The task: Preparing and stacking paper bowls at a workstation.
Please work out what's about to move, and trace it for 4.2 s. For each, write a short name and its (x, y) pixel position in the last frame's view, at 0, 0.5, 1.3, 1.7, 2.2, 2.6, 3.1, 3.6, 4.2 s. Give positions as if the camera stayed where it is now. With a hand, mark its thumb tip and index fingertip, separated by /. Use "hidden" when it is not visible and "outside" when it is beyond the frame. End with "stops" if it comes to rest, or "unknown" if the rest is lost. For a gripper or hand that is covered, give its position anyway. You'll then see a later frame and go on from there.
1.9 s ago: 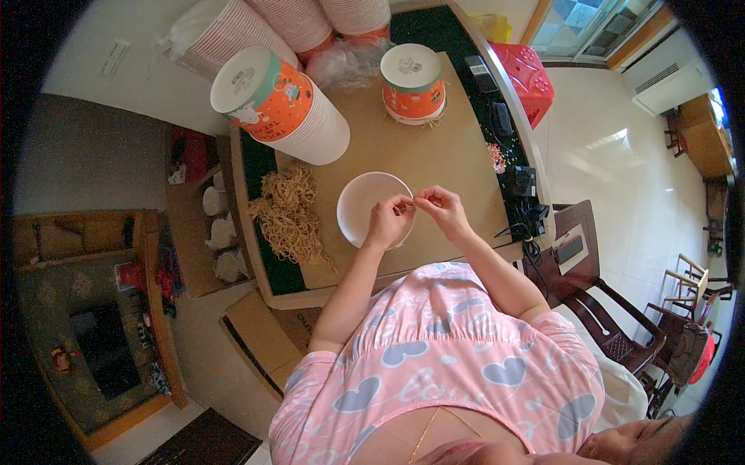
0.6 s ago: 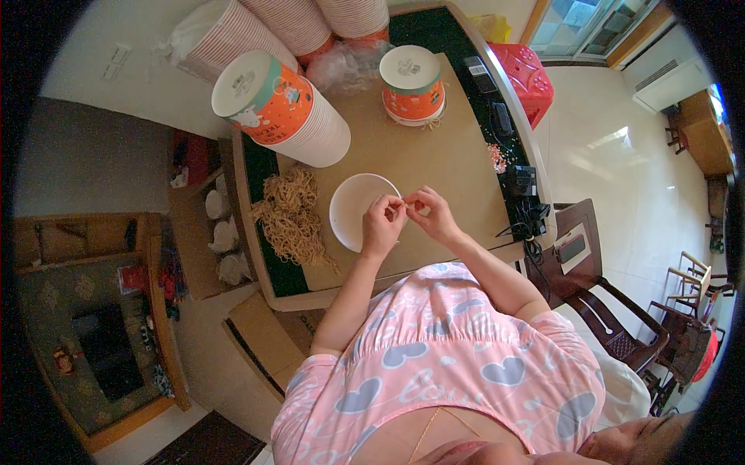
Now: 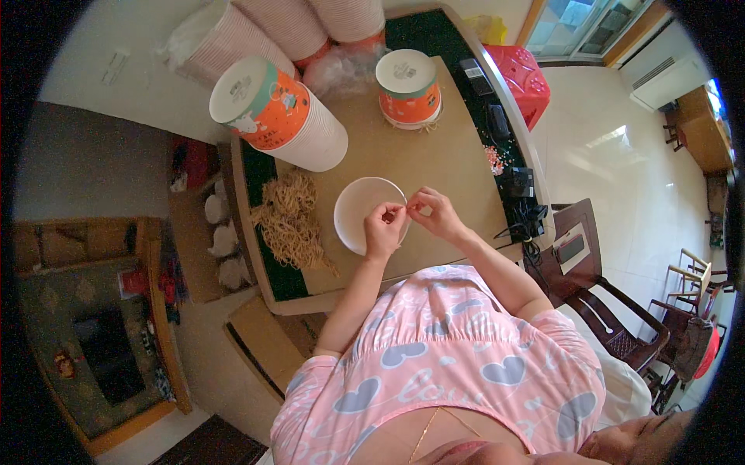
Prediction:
orange paper bowl: (368, 213) (375, 211) (387, 224) (394, 214) (392, 213) (390, 222) (387, 224) (390, 234) (408, 189)
piece of tan twine: (406, 208) (409, 209) (418, 216) (420, 205) (426, 206) (425, 204) (418, 204) (410, 204) (369, 205)
left hand: (403, 209)/(401, 210) (403, 211)/(403, 214) (412, 217)/(411, 222) (409, 206)/(410, 209) (418, 213)/(417, 216) (419, 205)/(414, 196) (415, 209)/(413, 206) (400, 202)/(402, 190) (365, 210)/(379, 213)
right hand: (411, 213)/(411, 208) (416, 212)/(417, 206) (427, 214)/(425, 210) (431, 220)/(437, 204) (431, 205)/(436, 196) (429, 209)/(433, 204) (425, 206)/(423, 202) (421, 208)/(419, 200) (404, 200)/(395, 195)

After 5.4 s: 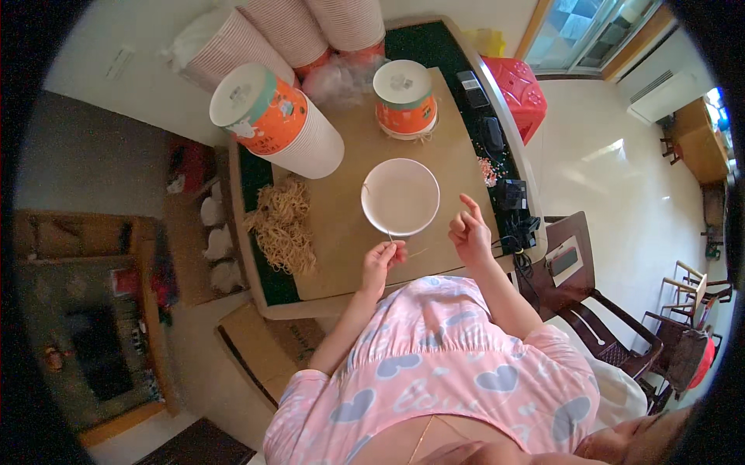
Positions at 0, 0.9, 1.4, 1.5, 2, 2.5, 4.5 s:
orange paper bowl: (400, 196) (400, 196) (390, 184) (395, 189) (391, 203) (390, 203) (400, 211)
piece of tan twine: (392, 241) (414, 238) (431, 211) (415, 206) (412, 201) (414, 203) (419, 229)
left hand: (393, 243)/(401, 242) (411, 234)/(406, 243) (408, 207)/(409, 203) (398, 204)/(399, 199) (401, 218)/(405, 199) (405, 220)/(409, 200) (417, 212)/(417, 215)
right hand: (461, 214)/(460, 197) (420, 244)/(422, 242) (441, 213)/(442, 211) (430, 209)/(431, 206) (419, 205)/(422, 201) (419, 206)/(424, 203) (424, 249)/(421, 242)

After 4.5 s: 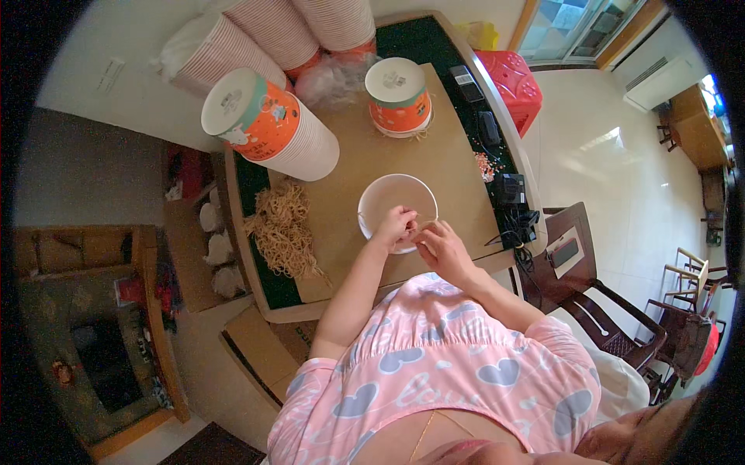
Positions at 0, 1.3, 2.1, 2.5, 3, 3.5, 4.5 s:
orange paper bowl: (397, 210) (387, 210) (382, 211) (387, 216) (383, 217) stops
piece of tan twine: (417, 228) (417, 228) (421, 222) (422, 222) (422, 216) (421, 210) (415, 217)
right hand: (423, 248)/(419, 241) (427, 228)/(425, 216) (426, 225)/(426, 220) (424, 228)/(426, 225) (425, 221)/(427, 221) (425, 208)/(425, 209) (419, 218)/(420, 214)

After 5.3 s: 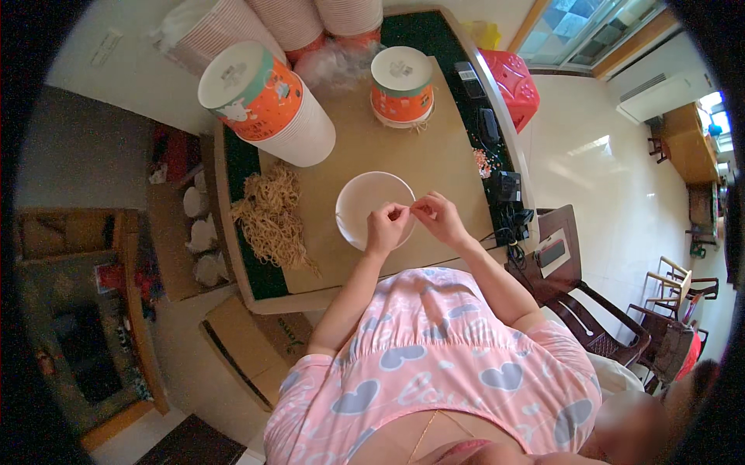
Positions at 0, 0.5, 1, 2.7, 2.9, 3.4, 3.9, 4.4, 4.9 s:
orange paper bowl: (374, 209) (372, 208) (375, 207) (391, 233) (399, 238) (401, 236) (397, 126) (399, 69) (398, 70)
left hand: (406, 209)/(405, 210) (397, 210)/(401, 213) (404, 212)/(400, 209) (408, 222)/(413, 224) (393, 223)/(397, 221) (364, 224)/(368, 226) (354, 140)/(341, 114) (377, 103)/(364, 76) (306, 84)/(302, 66)
right hand: (416, 212)/(416, 209) (412, 215)/(413, 209) (416, 216)/(418, 213) (426, 211)/(426, 208) (419, 206)/(419, 201) (421, 210)/(418, 214) (450, 120)/(429, 86) (437, 71)/(431, 50) (406, 72)/(396, 56)

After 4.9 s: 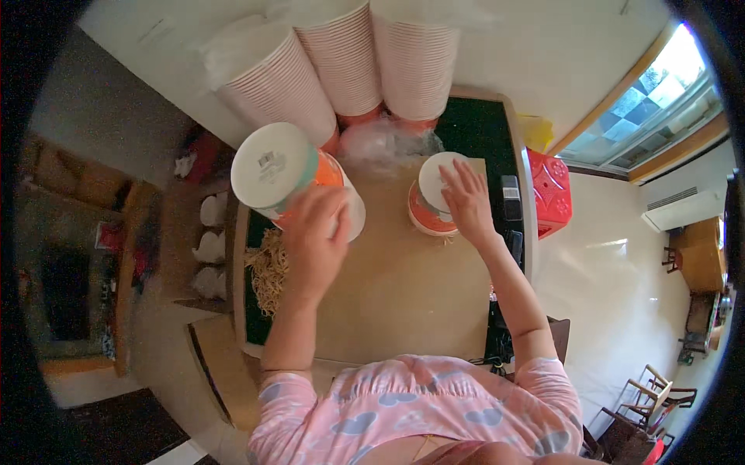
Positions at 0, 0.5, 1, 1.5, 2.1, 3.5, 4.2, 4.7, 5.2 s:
orange paper bowl: (284, 174) (284, 176) (252, 156) (323, 316) (381, 336) (361, 324) stops
orange paper bowl: hidden hidden (297, 209) (383, 379) (361, 353) (409, 307) (437, 292) (439, 294) (437, 304)
left hand: (344, 209)/(344, 192) (274, 195)/(267, 193) (239, 162)/(227, 164) (226, 302)/(222, 297) (342, 305)/(350, 303) (361, 295)/(360, 285) (402, 261)/(405, 251) (321, 297)/(322, 291) (283, 290)/(279, 292)
right hand: (449, 191)/(444, 171) (494, 232)/(492, 220) (457, 265)/(452, 256) (422, 280)/(437, 262) (412, 306)/(415, 302) (474, 299)/(486, 286) (478, 288)/(487, 276) (465, 295)/(470, 278) (492, 281)/(496, 271)

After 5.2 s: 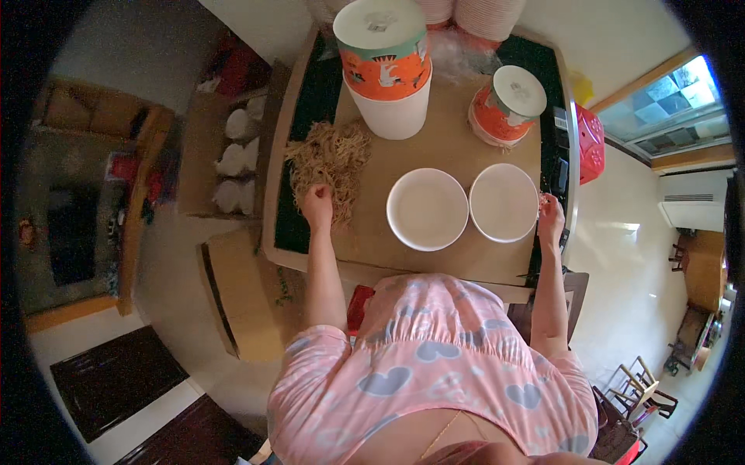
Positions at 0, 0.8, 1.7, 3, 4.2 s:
piece of tan twine: hidden (300, 152) (450, 283) (473, 245) (469, 240)
left hand: (328, 186)/(322, 189) (274, 137)/(279, 143) (442, 286)/(437, 281) (470, 250)/(475, 237) (459, 238)/(454, 238)
right hand: (542, 204)/(547, 194) (558, 201)/(557, 190) (470, 253)/(458, 252) (483, 256)/(478, 247) (476, 244)/(476, 242)

